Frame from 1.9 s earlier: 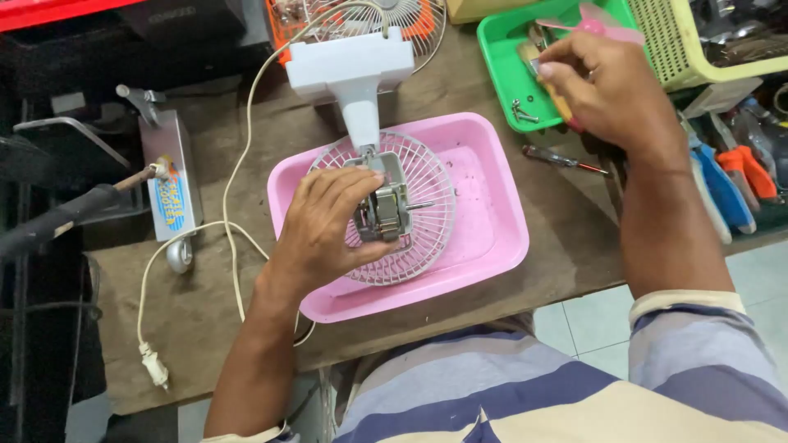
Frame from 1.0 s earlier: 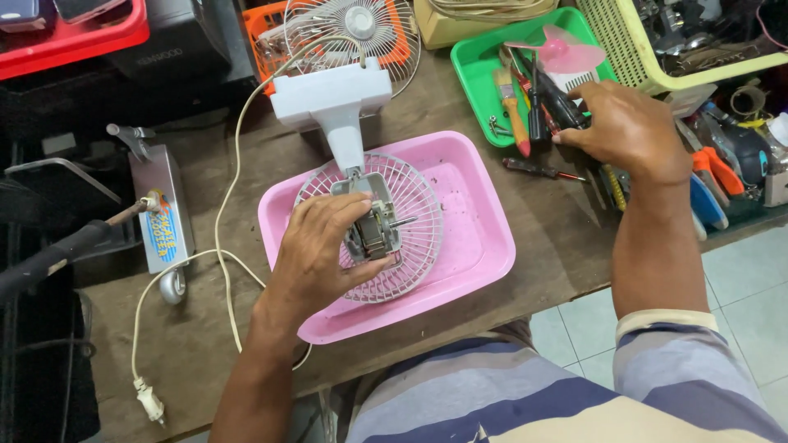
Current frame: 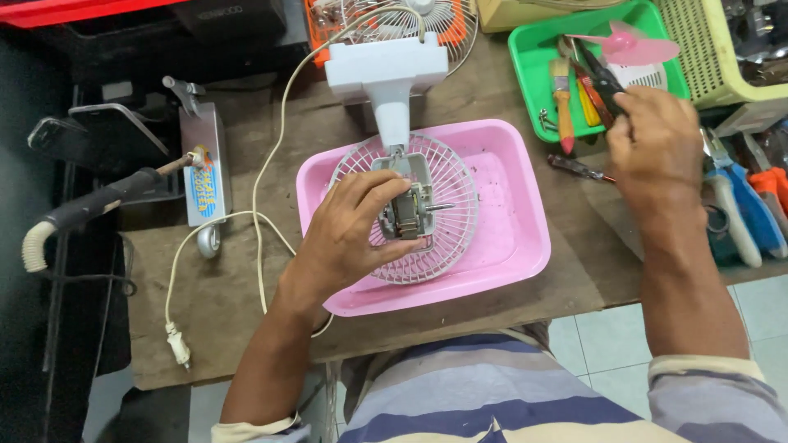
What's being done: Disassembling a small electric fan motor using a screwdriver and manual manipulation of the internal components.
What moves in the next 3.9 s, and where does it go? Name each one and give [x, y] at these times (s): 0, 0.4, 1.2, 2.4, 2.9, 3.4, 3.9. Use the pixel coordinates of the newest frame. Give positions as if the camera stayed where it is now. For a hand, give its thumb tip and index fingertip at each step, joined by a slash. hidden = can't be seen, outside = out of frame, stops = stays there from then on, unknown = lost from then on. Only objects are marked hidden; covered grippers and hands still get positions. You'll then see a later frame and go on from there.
black-handled screwdriver: [606, 117] [638, 139] [491, 187] [488, 172] [490, 176] [498, 171] [496, 220]
left hand: [425, 242]/[406, 186] [407, 249]/[390, 183] [406, 250]/[388, 185] [424, 237]/[410, 184] stops
right hand: [626, 118]/[617, 94] [652, 147]/[628, 143] [527, 189]/[535, 174] [507, 184]/[514, 164] [500, 189]/[500, 168] [503, 180]/[510, 162] [503, 233]/[498, 211]

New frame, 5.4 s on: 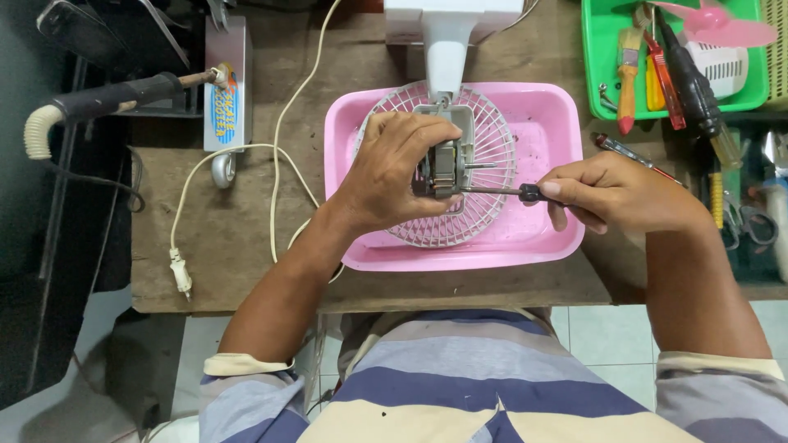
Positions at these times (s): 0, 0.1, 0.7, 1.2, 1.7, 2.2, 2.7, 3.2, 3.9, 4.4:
left hand: [462, 200]/[455, 134] [461, 201]/[457, 135] [460, 202]/[456, 134] [458, 202]/[454, 133] [458, 202]/[454, 135] [458, 203]/[455, 134] [463, 208]/[437, 120] [462, 200]/[432, 137] [460, 202]/[430, 142] [434, 208]/[433, 143]
right hand: [545, 187]/[563, 229] [543, 191]/[552, 222] [532, 201]/[539, 179] [522, 205]/[519, 180] [517, 204]/[524, 177] [521, 197]/[525, 175] [519, 198]/[526, 174] [523, 203]/[529, 181] [516, 204]/[530, 182] [518, 204]/[524, 180]

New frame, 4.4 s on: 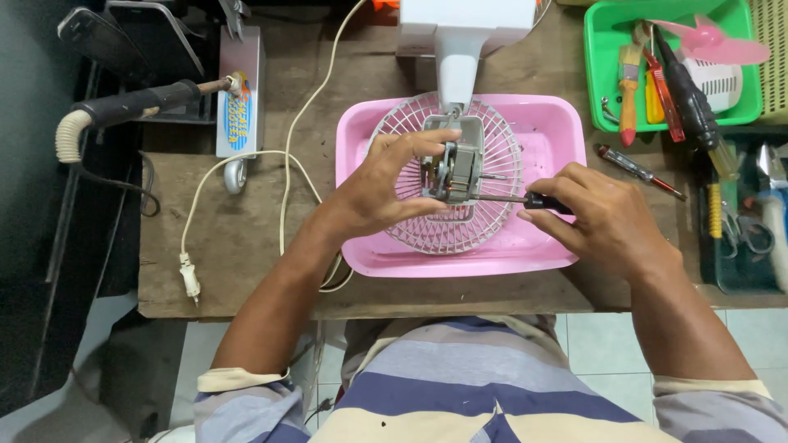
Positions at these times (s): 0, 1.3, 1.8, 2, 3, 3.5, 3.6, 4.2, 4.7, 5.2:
black-handled screwdriver: [533, 201] [535, 200] [534, 198] [535, 197] [536, 200] [535, 197] [537, 198] [539, 155] stops
left hand: [445, 216]/[446, 153] [436, 202]/[474, 149] [437, 201]/[472, 148] [437, 201]/[471, 148] [438, 202]/[452, 148] [440, 201]/[451, 147] [440, 199]/[448, 147] [440, 199]/[450, 146] [439, 199]/[463, 140] [440, 201]/[467, 143]
right hand: [526, 213]/[531, 190] [532, 215]/[534, 188] [534, 209]/[533, 190] [530, 208]/[535, 186] [534, 212]/[533, 190] [524, 208]/[533, 186] [530, 207]/[537, 187] [529, 168]/[536, 142] [538, 173]/[530, 144] [539, 173]/[527, 150]

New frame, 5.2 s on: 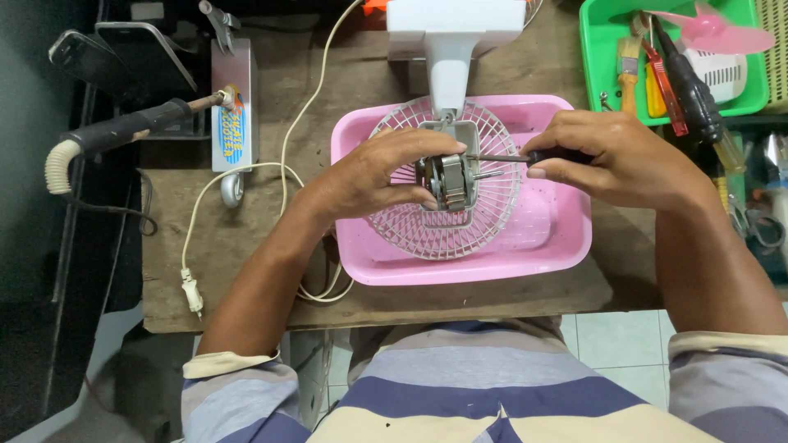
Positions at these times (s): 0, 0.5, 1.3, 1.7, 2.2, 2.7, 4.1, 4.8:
black-handled screwdriver: [534, 158] [537, 154] [536, 148] [538, 146] [539, 151] [541, 155] [537, 179] [537, 171]
left hand: [436, 208]/[460, 150] [438, 207]/[463, 152] [438, 205]/[463, 152] [438, 210]/[459, 147] [435, 210]/[426, 166] [440, 201]/[429, 161] [442, 188]/[448, 151] [439, 188]/[447, 150]
right hand: [537, 176]/[523, 153] [545, 164]/[529, 152] [532, 164]/[534, 138] [535, 157]/[536, 137] [532, 167]/[532, 141] [532, 169]/[532, 144] [536, 187]/[536, 170] [536, 180]/[535, 162]

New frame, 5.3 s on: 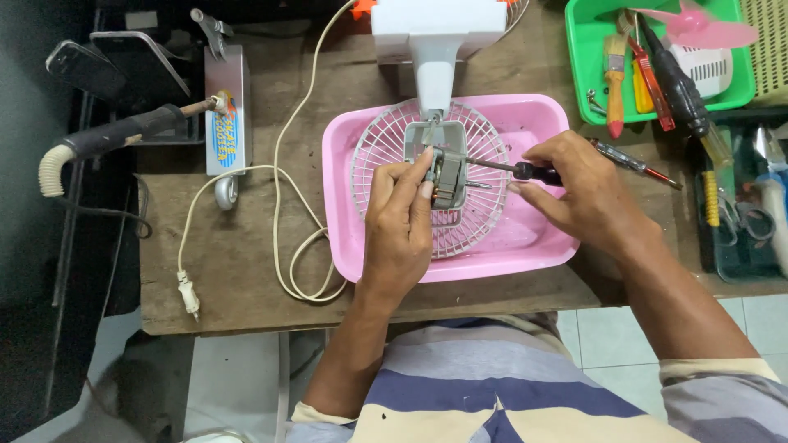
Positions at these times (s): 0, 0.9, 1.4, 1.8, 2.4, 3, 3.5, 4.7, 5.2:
black-handled screwdriver: [522, 171] [523, 173] [524, 171] [523, 178] [507, 180] [507, 176] [508, 174] [515, 173] [526, 168]
left hand: [423, 187]/[430, 150] [420, 186]/[428, 149] [422, 185]/[428, 150] [422, 185]/[429, 149] [423, 184]/[432, 149] [474, 245]/[434, 134] [473, 242]/[467, 138] [457, 220]/[473, 150] [466, 215]/[471, 151]
right hand: [521, 181]/[526, 157] [522, 179]/[526, 162] [530, 172]/[527, 159] [491, 182]/[493, 171] [480, 190]/[483, 191] [479, 189]/[479, 187] [476, 186]/[477, 188] [480, 186]/[478, 187] [528, 175]/[517, 154]

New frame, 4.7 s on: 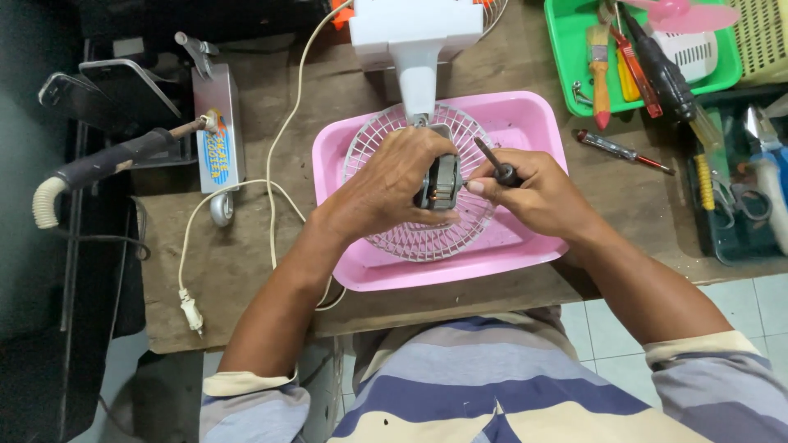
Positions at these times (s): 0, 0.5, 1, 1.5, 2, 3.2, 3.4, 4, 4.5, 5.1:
black-handled screwdriver: [502, 171] [513, 165] [514, 166] [512, 167] [516, 167] [512, 209] [511, 208] [510, 208] [510, 207] [504, 203]
right hand: [468, 185]/[467, 186] [515, 171]/[503, 152] [514, 175]/[500, 159] [514, 169]/[490, 161] [509, 178]/[511, 167] [508, 219]/[500, 196] [507, 216]/[498, 199] [506, 221]/[506, 196] [504, 216]/[504, 196] [472, 190]/[461, 174]

